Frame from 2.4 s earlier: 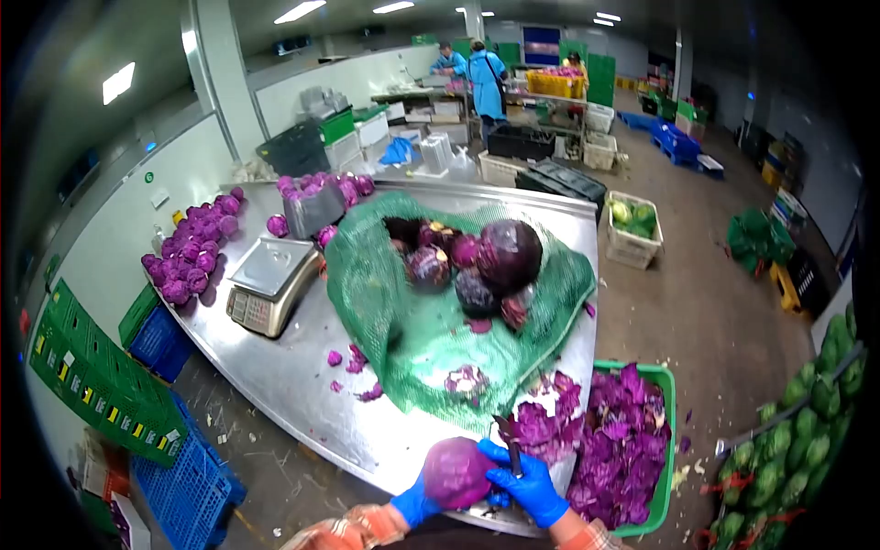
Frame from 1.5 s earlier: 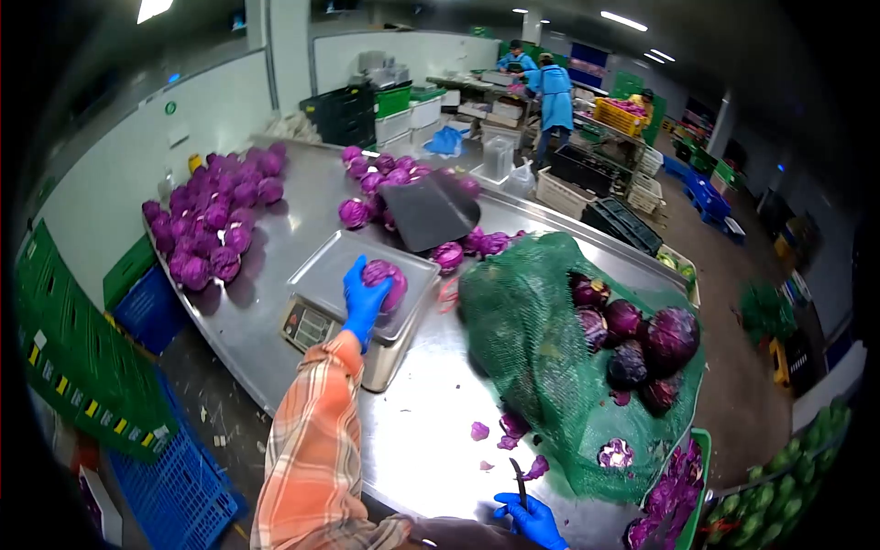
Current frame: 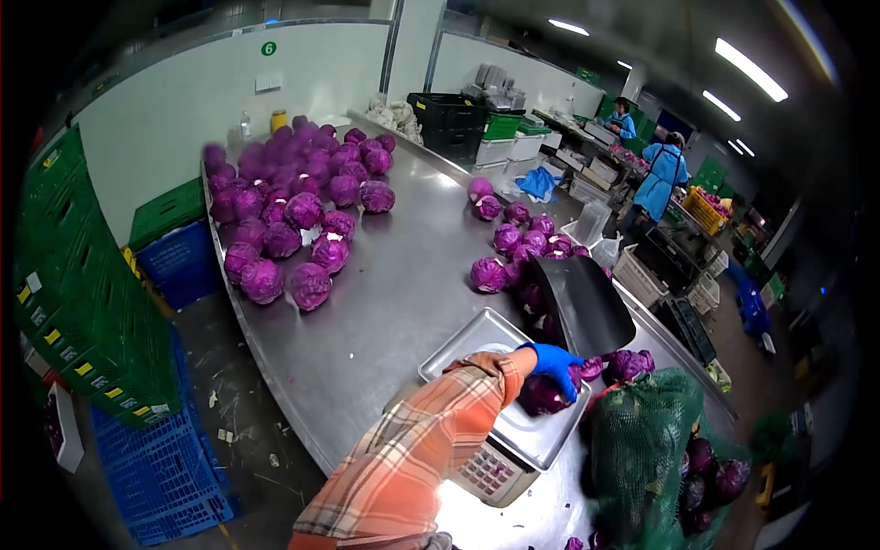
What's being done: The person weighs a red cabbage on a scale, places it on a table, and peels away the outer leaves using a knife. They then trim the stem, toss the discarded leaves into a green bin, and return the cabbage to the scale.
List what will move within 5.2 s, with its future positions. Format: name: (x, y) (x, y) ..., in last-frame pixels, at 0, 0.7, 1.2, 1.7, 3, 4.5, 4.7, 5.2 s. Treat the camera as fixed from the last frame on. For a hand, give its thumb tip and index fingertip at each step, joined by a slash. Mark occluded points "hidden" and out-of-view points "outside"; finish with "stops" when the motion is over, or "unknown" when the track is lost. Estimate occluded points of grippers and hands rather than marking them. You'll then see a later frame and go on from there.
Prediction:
small peeled red cabbage: (546, 389) (457, 293) (394, 231) (337, 177) hidden hidden hidden hidden
wooden-handled knife: hidden hidden hidden hidden hidden hidden outside (742, 489)
left hand: (569, 403)/(585, 367) (431, 272)/(457, 274) unknown
right hand: (536, 547)/(527, 547) (520, 502)/(512, 503) unknown

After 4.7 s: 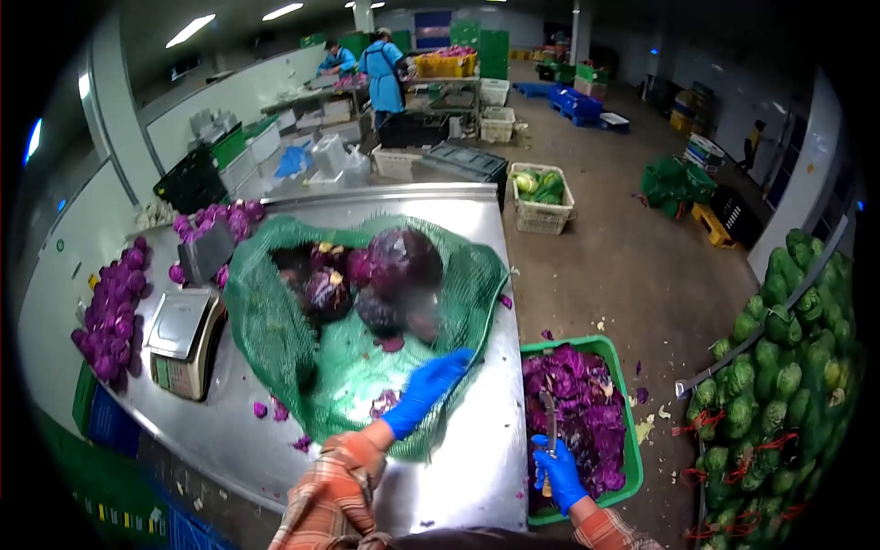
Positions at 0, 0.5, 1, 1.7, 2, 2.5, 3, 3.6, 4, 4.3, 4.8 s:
wooden-handled knife: (550, 433) (440, 254) (457, 358) (479, 494) (495, 488) (480, 479) (483, 472) (484, 480) (488, 478) (511, 487) (505, 487)
large dark red cabbage: (404, 264) (401, 265) (404, 366) (420, 489) (428, 475) (436, 467) (441, 466) (443, 475) (449, 481) (472, 493) (468, 487)
left hand: (456, 373)/(461, 355) (367, 249)/(379, 252) (364, 356)/(364, 333) (422, 504)/(378, 457) (431, 480)/(391, 432) (444, 474)/(401, 427) (452, 468)/(409, 424) (454, 474)/(412, 434) (474, 485)/(435, 440) (500, 514)/(480, 464) (485, 492)/(467, 443)
right hand: (535, 453)/(536, 438) (430, 249)/(434, 250) (447, 361)/(447, 347) (480, 510)/(478, 484) (490, 496)/(492, 482) (476, 488)/(481, 474) (485, 482)/(488, 469) (491, 485)/(492, 475) (488, 492)/(496, 494) (514, 504)/(528, 503) (512, 499)/(513, 487)

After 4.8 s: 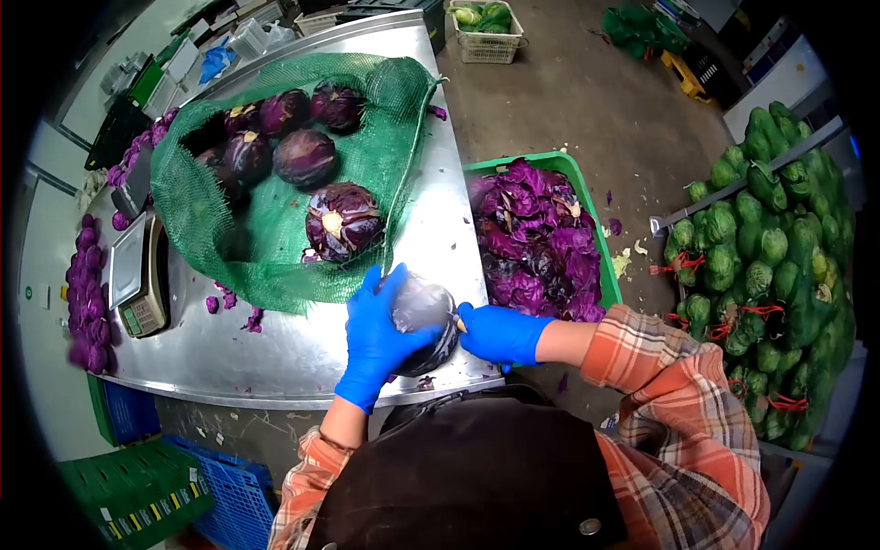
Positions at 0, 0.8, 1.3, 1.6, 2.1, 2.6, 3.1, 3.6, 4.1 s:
wooden-handled knife: (458, 323) (440, 320) (431, 318) (537, 287) (472, 323) (475, 317) (500, 322) (498, 318) (458, 292)
large dark red cabbage: (414, 327) (409, 315) (350, 351) (367, 335) (389, 309) (389, 323) (409, 298) (370, 304) (401, 322)
cabbage stem-end slice: hidden (419, 283) (427, 276) (537, 238) (580, 252) stops
left hand: (433, 332)/(400, 271) (407, 314)/(380, 257) (318, 349)/(310, 332) (343, 350)/(321, 315) (360, 312)/(348, 276) (360, 328)/(364, 275) (399, 302)/(358, 267) (336, 302)/(338, 280) (374, 308)/(354, 279)
right hand: (467, 338)/(468, 322) (451, 322)/(447, 315) (436, 331)/(443, 321) (522, 296)/(532, 289) (487, 335)/(485, 324) (487, 325)/(485, 315) (505, 336)/(507, 329) (484, 323)/(479, 314) (452, 323)/(447, 302)

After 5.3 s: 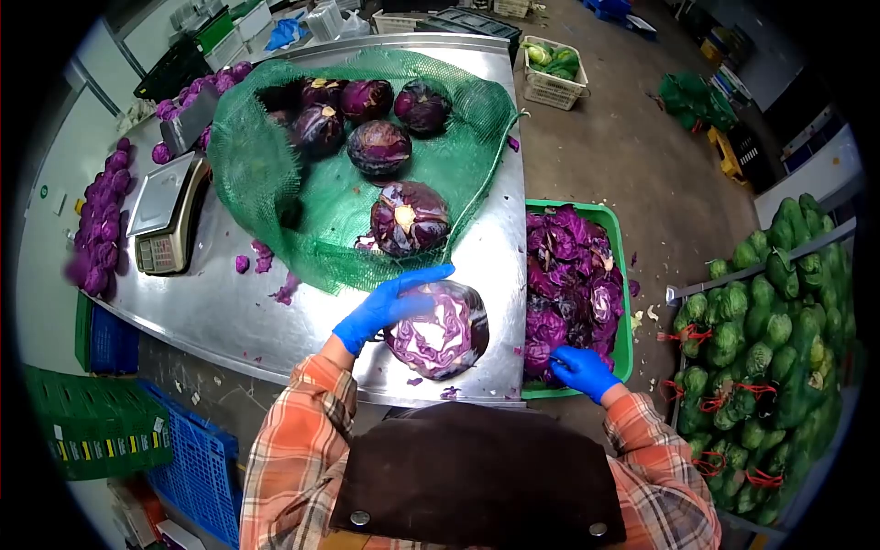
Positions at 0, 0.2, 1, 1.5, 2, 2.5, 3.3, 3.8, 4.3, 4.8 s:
wooden-handled knife: (555, 360) (545, 356) (495, 344) (526, 296) (523, 285) (525, 283) (527, 279) (509, 314) (514, 293) (515, 272)
large dark red cabbage: (437, 329) (431, 333) (441, 335) (477, 323) (490, 341) (493, 332) (466, 365) (471, 342) (484, 334) (469, 347)
left hand: (432, 301)/(441, 265) (412, 303)/(406, 275) (432, 294)/(442, 275) (482, 315)/(452, 259) (484, 339)/(457, 286) (494, 335)/(462, 284) (457, 390)/(420, 330) (472, 354)/(442, 298) (497, 345)/(470, 283) (469, 352)/(428, 301)
right hand: (551, 366)/(549, 357) (542, 365)/(540, 354) (515, 353)/(517, 345) (529, 324)/(531, 296) (526, 301)/(523, 309) (526, 331)/(535, 304) (517, 302)/(524, 289) (513, 337)/(511, 311) (510, 299)/(514, 304) (508, 300)/(513, 278)

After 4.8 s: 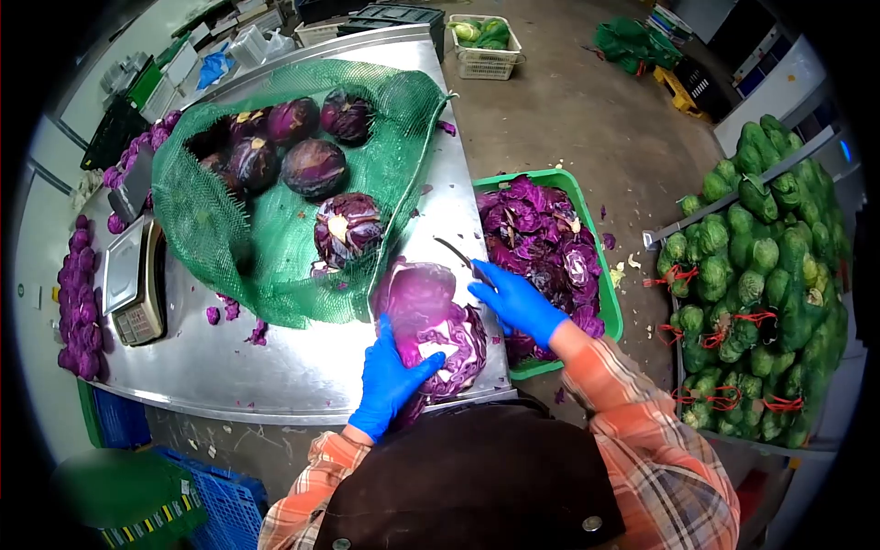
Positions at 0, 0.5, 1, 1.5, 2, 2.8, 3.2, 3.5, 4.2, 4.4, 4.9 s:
wooden-handled knife: (470, 264) (475, 278) (476, 263) (515, 324) (513, 283) (502, 289) (504, 282) (506, 276) (509, 262) hidden hidden
large dark red cabbage: (440, 351) (451, 333) (433, 336) (447, 312) (474, 310) (469, 331) (465, 300) (464, 299) (473, 290) (456, 313) (471, 312)
left hand: (441, 356)/(390, 313) (464, 348)/(405, 299) (421, 349)/(379, 306) (459, 325)/(407, 264) (486, 331)/(435, 270) (467, 348)/(436, 302) (479, 334)/(422, 277) (484, 336)/(427, 278) (492, 328)/(437, 273) (481, 345)/(423, 292) (487, 357)/(434, 290)
right hand: (468, 295)/(471, 270) (469, 306)/(473, 287) (468, 279)/(473, 269) (507, 310)/(497, 298) (516, 297)/(507, 287) (497, 294)/(498, 290) (518, 300)/(527, 275) (507, 296)/(526, 266) (509, 286)/(509, 288) (519, 308)/(523, 300) (519, 318)/(539, 285)

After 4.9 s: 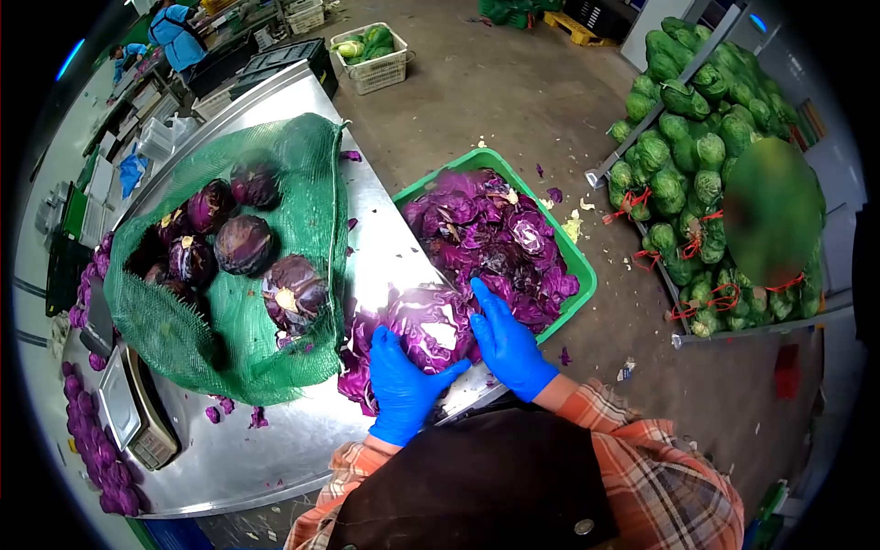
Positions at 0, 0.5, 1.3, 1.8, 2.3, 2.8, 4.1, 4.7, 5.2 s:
large dark red cabbage: (428, 330) (428, 324) (438, 318) (427, 365) (419, 318) (426, 302) (410, 336) (429, 337) (416, 359)
left hand: (461, 365)/(386, 323) (469, 361)/(393, 311) (470, 359)/(398, 314) (456, 393)/(396, 336) (458, 341)/(391, 297) (460, 334)/(403, 290) (440, 361)/(376, 320) (450, 374)/(385, 327) (441, 382)/(396, 329)
right hand: (473, 320)/(482, 280) (460, 315)/(470, 291) (472, 281)/(477, 295) (484, 316)/(488, 302) (446, 311)/(444, 281) (460, 289)/(463, 261) (466, 308)/(468, 259) (429, 289)/(431, 269) (448, 272)/(458, 230)

